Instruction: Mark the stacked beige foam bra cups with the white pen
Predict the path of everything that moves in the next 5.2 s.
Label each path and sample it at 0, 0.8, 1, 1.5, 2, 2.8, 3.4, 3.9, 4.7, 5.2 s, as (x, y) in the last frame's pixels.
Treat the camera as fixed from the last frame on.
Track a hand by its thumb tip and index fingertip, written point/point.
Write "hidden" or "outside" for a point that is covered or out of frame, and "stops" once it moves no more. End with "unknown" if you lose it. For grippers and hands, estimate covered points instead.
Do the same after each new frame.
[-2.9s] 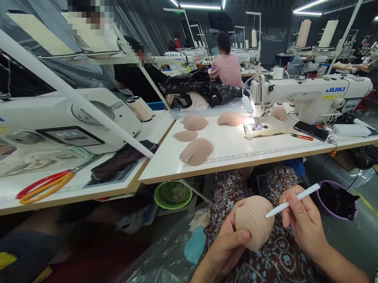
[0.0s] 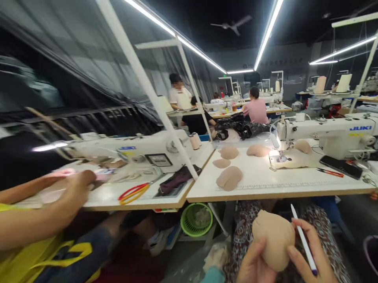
white marking pen: hidden (309, 239) (307, 241) (312, 243) (317, 237) (322, 228) (317, 226) (320, 228) (321, 236) (316, 231)
stack of beige foam bra cups: (273, 239) (277, 254) (277, 255) (278, 257) (277, 258) (281, 260) (278, 261) stops
left hand: (263, 238)/(274, 218) (269, 268)/(272, 229) (270, 268)/(274, 230) (270, 277)/(275, 230) (270, 276)/(273, 231) (278, 280)/(283, 241) (269, 273)/(270, 232) (271, 272)/(273, 233) stops

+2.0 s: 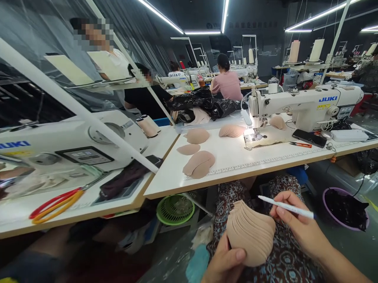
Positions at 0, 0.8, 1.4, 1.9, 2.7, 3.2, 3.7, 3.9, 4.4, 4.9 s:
white marking pen: (286, 207) (291, 196) (287, 197) (288, 199) (289, 207) (285, 203) (288, 204) (286, 208) stops
left hand: (242, 254)/(247, 209) (250, 255)/(256, 216) (242, 251)/(245, 210) (243, 250)/(248, 210) (245, 251)/(249, 210) (244, 250)/(249, 209) (245, 249)/(251, 213) (246, 249)/(253, 215) (246, 250)/(254, 211) (248, 249)/(257, 215)
right hand: (277, 206)/(274, 205) (287, 196)/(283, 197) (284, 195)/(280, 202) (286, 197)/(282, 206) (284, 208)/(278, 213) (282, 200)/(280, 211) (284, 204)/(281, 213) (283, 207)/(279, 216) (284, 208)/(280, 217) (281, 209)/(277, 218)

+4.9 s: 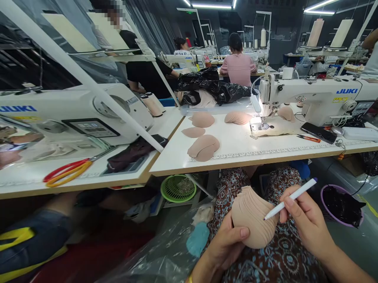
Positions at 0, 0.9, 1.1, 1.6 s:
right hand: (286, 199)/(280, 206) (283, 200)/(278, 209) (284, 201)/(278, 208) (282, 205)/(276, 211)

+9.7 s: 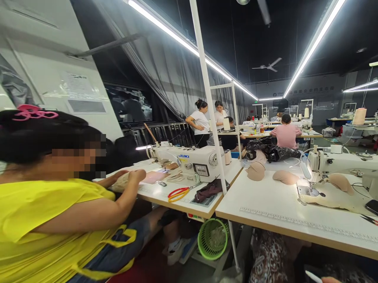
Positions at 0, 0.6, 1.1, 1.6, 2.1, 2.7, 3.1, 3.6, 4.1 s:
white marking pen: hidden (335, 282) outside outside outside outside outside outside outside

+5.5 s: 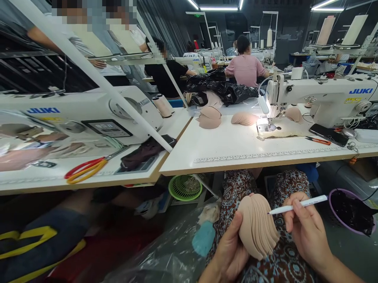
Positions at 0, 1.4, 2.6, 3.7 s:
white marking pen: (298, 204) (297, 219) (296, 213) (295, 222)
right hand: (295, 201)/(287, 208) (291, 218)/(283, 220) (292, 212)/(283, 216) (290, 221)/(281, 223)

